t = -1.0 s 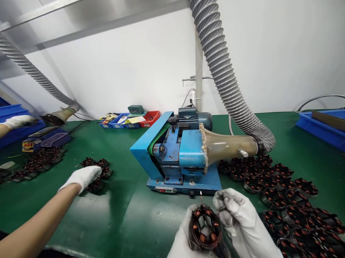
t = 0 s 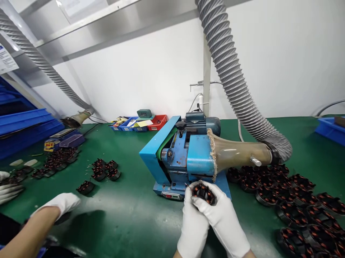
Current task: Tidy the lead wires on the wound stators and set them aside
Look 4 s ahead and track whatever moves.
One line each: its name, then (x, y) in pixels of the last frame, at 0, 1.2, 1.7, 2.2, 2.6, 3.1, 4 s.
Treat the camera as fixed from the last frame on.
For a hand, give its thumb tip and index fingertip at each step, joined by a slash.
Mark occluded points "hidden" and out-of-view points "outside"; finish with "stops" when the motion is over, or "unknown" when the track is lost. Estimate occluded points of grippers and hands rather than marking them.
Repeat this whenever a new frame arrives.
black stator with copper windings: (203, 195) (200, 224) (207, 238) (216, 240) (204, 213) (201, 192) (201, 192)
right hand: (193, 196)/(196, 184) (209, 235)/(208, 212) (218, 225)/(211, 208) (208, 215)/(210, 220) (213, 205)/(211, 189) (198, 186)/(198, 180) (197, 188)/(198, 181)

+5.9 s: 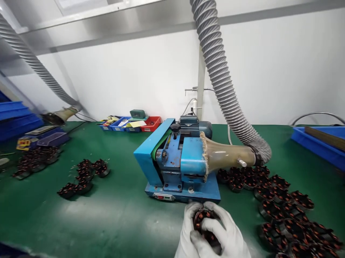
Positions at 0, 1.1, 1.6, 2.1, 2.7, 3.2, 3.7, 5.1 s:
black stator with copper windings: (205, 224) (196, 216) (200, 231) (203, 237) (198, 205) (196, 189) (187, 217) (208, 235)
left hand: (204, 226)/(197, 208) (203, 224)/(195, 201) (209, 247)/(200, 212) (197, 227)/(197, 214) (207, 219)/(194, 193) (200, 195)/(195, 182) (193, 213)/(195, 205) (203, 227)/(198, 210)
right hand: (196, 230)/(199, 229) (194, 222)/(199, 220) (249, 196)/(241, 213) (242, 190)/(235, 187) (198, 209)/(199, 191) (191, 191)/(191, 182) (201, 245)/(201, 198) (207, 206)/(208, 206)

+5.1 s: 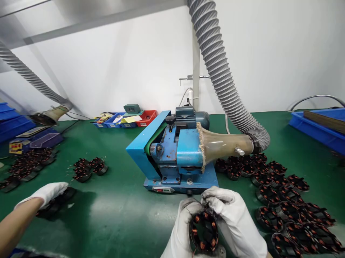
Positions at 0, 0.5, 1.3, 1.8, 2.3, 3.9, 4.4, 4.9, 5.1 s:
black stator with copper windings: (204, 231) (188, 190) (186, 206) (123, 191) (80, 182) stops
black stator with copper windings: (233, 172) (233, 172) (233, 172) (233, 172) (226, 214) (196, 212) (195, 216) (194, 219) (194, 195)
left hand: (201, 218)/(196, 202) (196, 194)/(188, 178) (196, 213)/(188, 192) unknown
right hand: (204, 198)/(205, 198) (186, 190)/(189, 176) (190, 213)/(193, 195) (238, 196)/(237, 185) (227, 231)/(223, 217) unknown

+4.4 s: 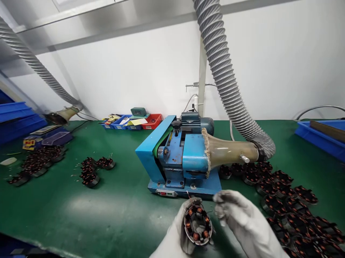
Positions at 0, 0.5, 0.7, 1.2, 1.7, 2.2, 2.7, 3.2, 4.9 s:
black stator with copper windings: (199, 219) (198, 223) (198, 199) (199, 186) (199, 225) (195, 225) (200, 230) (195, 216) (103, 196)
right hand: (226, 206)/(219, 203) (222, 197)/(219, 184) (190, 208)/(193, 186) (190, 186)/(192, 178) (209, 209)/(214, 226) (202, 237)/(198, 208) (220, 206)/(212, 195) (208, 201)/(207, 186) (225, 180)/(224, 173)

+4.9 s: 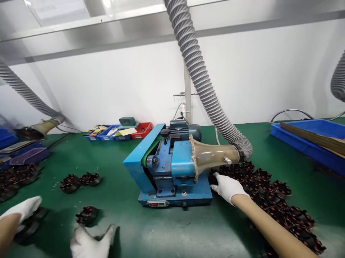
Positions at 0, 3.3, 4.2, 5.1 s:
black stator with copper windings: (214, 177) (192, 239) (187, 219) (183, 218)
right hand: (215, 184)/(214, 176) (216, 187)/(214, 184) (188, 228)/(186, 200) (195, 236)/(196, 208)

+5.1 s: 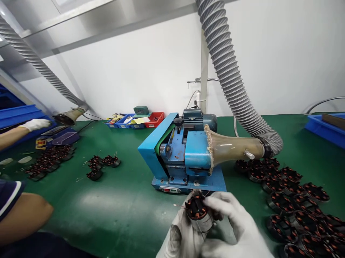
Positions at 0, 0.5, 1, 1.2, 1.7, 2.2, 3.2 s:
black stator with copper windings: (198, 211) (198, 221) (213, 234) (211, 233) (198, 185) (200, 196) (197, 189)
right hand: (209, 228)/(211, 201) (232, 202)/(220, 191) (222, 200)/(216, 195) (229, 188)/(227, 190) (193, 181)/(195, 173) (195, 191)/(197, 183) (191, 187)/(196, 177)

